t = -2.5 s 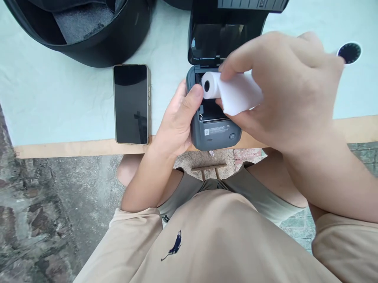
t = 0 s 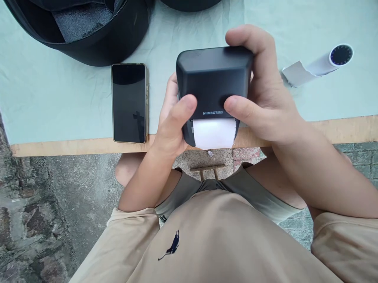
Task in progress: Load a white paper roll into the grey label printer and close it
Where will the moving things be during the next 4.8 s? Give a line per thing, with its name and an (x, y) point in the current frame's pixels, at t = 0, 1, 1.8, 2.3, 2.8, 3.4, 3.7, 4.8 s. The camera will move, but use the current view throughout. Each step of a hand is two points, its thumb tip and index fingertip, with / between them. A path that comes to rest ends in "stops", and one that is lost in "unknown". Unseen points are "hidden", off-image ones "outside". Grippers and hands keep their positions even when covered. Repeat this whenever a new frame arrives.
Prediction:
grey label printer: (214, 94) (215, 92) (218, 96) (221, 97) (223, 98) (214, 94) stops
white paper roll with narrow core: (214, 132) (216, 126) (221, 96) (222, 100) (226, 104) (261, 75) (288, 53) (253, 71)
white paper roll with wide black core: (331, 61) (331, 61) (331, 61) (331, 61) (331, 61) (331, 61) (331, 61) (322, 61)

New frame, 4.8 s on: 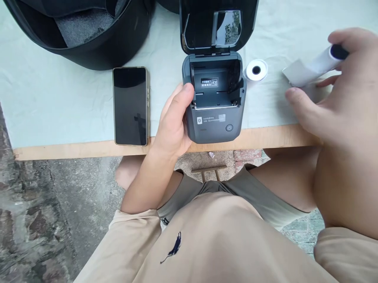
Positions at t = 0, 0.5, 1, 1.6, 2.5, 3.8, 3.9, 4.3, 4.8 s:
white paper roll with wide black core: (326, 61) (312, 59) hidden (212, 84) (211, 96) (213, 130) (212, 133) (215, 132) (216, 131)
left hand: (180, 75)/(214, 76) (179, 74)/(212, 75) (192, 82)/(211, 71) (192, 79)/(209, 75) (211, 108)/(201, 78) (197, 91)/(204, 79) (196, 88)/(205, 81) (192, 82)/(213, 78) (179, 82)/(203, 87)

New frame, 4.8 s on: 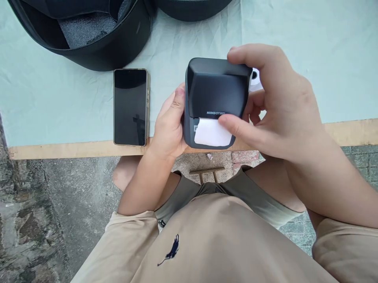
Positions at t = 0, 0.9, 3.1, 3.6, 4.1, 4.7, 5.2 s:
white paper roll with narrow core: (256, 79) (256, 79) (256, 79) (256, 79) (256, 79) (256, 65) (277, 59)
white paper roll with wide black core: (213, 132) (220, 105) (311, 51) (292, 57) (322, 37) stops
left hand: (179, 85)/(202, 90) (189, 84)/(216, 83) (191, 86)/(216, 81) (190, 86)/(214, 87) (185, 84)/(208, 83) (184, 84)/(209, 78) (185, 84)/(209, 80)

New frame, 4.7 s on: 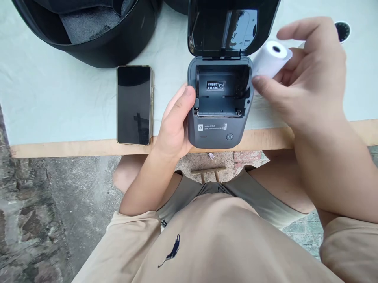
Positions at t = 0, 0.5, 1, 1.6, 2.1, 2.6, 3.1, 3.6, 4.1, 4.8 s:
white paper roll with narrow core: (270, 60) (298, 52) (251, 78) (224, 90) (220, 100) (219, 102) (224, 105) (223, 127) (219, 133) (222, 130)
left hand: (192, 81)/(218, 75) (193, 80)/(218, 77) (199, 80)/(217, 74) (202, 82)/(221, 75) (220, 100)/(212, 81) (220, 103)/(211, 79) (226, 122)/(213, 82) (226, 112)/(210, 81) (215, 93)/(213, 73) (183, 76)/(215, 80)
right hand: (250, 85)/(266, 44) (288, 59)/(283, 24) (242, 104)/(245, 67) (240, 86)/(230, 99) (233, 109)/(239, 82) (227, 127)/(239, 60) unknown

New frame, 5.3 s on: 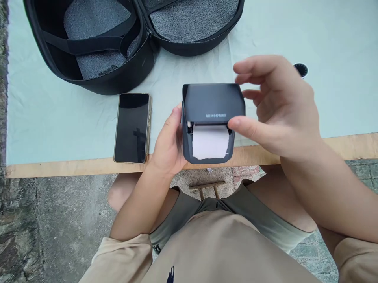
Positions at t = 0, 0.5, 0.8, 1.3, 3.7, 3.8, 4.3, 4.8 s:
white paper roll with narrow core: (210, 140) (211, 123) (213, 124) (220, 125) (251, 103) stops
white paper roll with wide black core: (300, 71) (300, 71) (300, 71) (300, 71) hidden (304, 83) (222, 114) (205, 121)
left hand: (173, 102)/(203, 99) (191, 109)/(206, 97) (192, 110)/(205, 94) (196, 113)/(206, 97) (191, 106)/(207, 99) (190, 107)/(207, 98) (196, 112)/(205, 93) (191, 110)/(202, 100)
right hand: (225, 127)/(231, 73) (262, 57)/(273, 59) (223, 117)/(220, 111) (225, 129)/(218, 110) unknown

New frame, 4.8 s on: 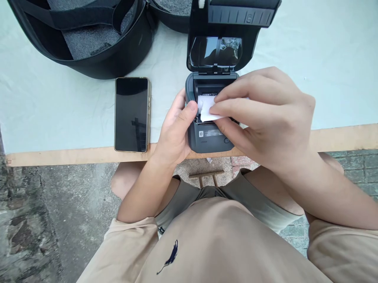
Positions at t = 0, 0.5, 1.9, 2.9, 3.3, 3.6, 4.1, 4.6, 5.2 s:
white paper roll with wide black core: (210, 107) (210, 109) (217, 118) (214, 144) (217, 139) (214, 140) (217, 117) (216, 114) (352, 52)
left hand: (194, 95)/(206, 85) (210, 116)/(203, 94) (220, 131)/(208, 93) (206, 107)/(209, 94) (169, 90)/(209, 90) (172, 91)/(206, 91) (192, 101)/(208, 96) (196, 102)/(208, 95) (184, 96)/(207, 100)
right hand: (223, 115)/(218, 119) (224, 126)/(225, 108) unknown

